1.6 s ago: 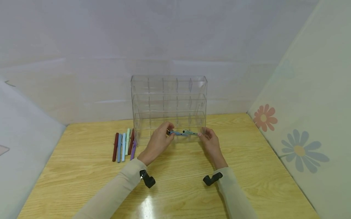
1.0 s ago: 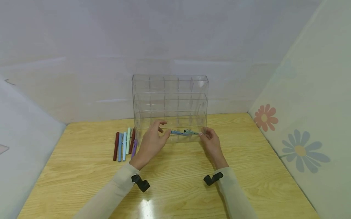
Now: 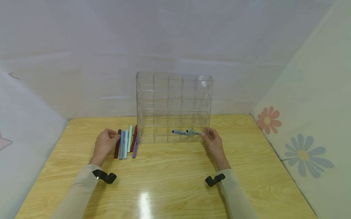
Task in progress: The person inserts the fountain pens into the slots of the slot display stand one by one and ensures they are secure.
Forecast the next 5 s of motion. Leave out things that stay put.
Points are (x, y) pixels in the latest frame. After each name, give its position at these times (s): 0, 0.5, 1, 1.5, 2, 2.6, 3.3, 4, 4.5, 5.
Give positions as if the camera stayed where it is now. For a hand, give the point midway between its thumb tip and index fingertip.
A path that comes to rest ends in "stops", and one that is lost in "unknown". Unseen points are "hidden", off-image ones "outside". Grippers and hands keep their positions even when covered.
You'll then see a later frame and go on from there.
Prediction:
dark red fountain pen: (118, 144) (117, 145) (114, 144) (113, 138) (114, 135) (114, 133) (119, 125) (124, 122) (135, 122) (145, 124)
left hand: (113, 134) (114, 136) (112, 135) (106, 126) (108, 122) (105, 118) (110, 117) (116, 115) (126, 117) (136, 121)

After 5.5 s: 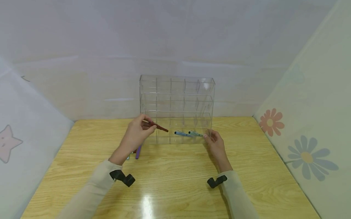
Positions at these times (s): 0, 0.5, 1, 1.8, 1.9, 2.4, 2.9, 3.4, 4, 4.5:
dark red fountain pen: (157, 127) (160, 127) (163, 129) (166, 131) (166, 131) (169, 133) stops
left hand: (150, 125) (154, 127) (158, 128) (162, 132) (163, 132) (163, 133) (165, 134) (164, 134) (162, 135) (161, 131)

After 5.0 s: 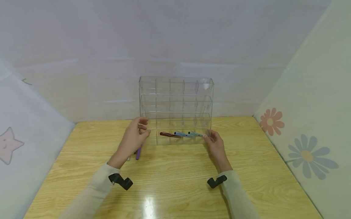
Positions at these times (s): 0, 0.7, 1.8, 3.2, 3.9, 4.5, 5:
blue fountain pen: hidden (125, 148) (125, 148) (123, 149) (113, 152) (112, 151) (113, 149)
left hand: (144, 125) (125, 127) (122, 134) (121, 137) (115, 138) (112, 134) (111, 131)

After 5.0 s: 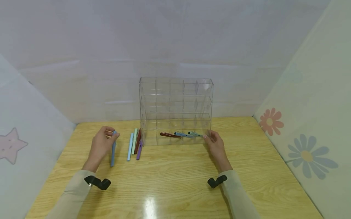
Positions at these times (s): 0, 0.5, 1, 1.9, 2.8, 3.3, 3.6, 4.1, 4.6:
blue fountain pen: (114, 149) (114, 148) (119, 143) (130, 133) (139, 131) (145, 132) (147, 133) (153, 135) (155, 136)
left hand: (112, 131) (112, 130) (112, 128) (118, 126) (129, 129) (135, 131) (138, 133) (144, 135) (147, 136)

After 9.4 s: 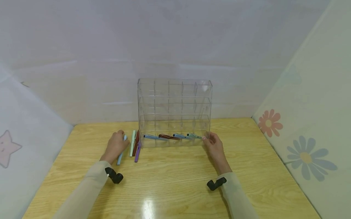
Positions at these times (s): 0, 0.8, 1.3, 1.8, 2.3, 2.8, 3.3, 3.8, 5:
pale blue fountain pen: (122, 150) (119, 149) (117, 148) (117, 139) (120, 134) (124, 132) (130, 133) (134, 135) (144, 138)
left hand: (121, 137) (117, 135) (116, 131) (112, 127) (113, 127) (116, 127) (123, 130) (129, 133) (137, 136)

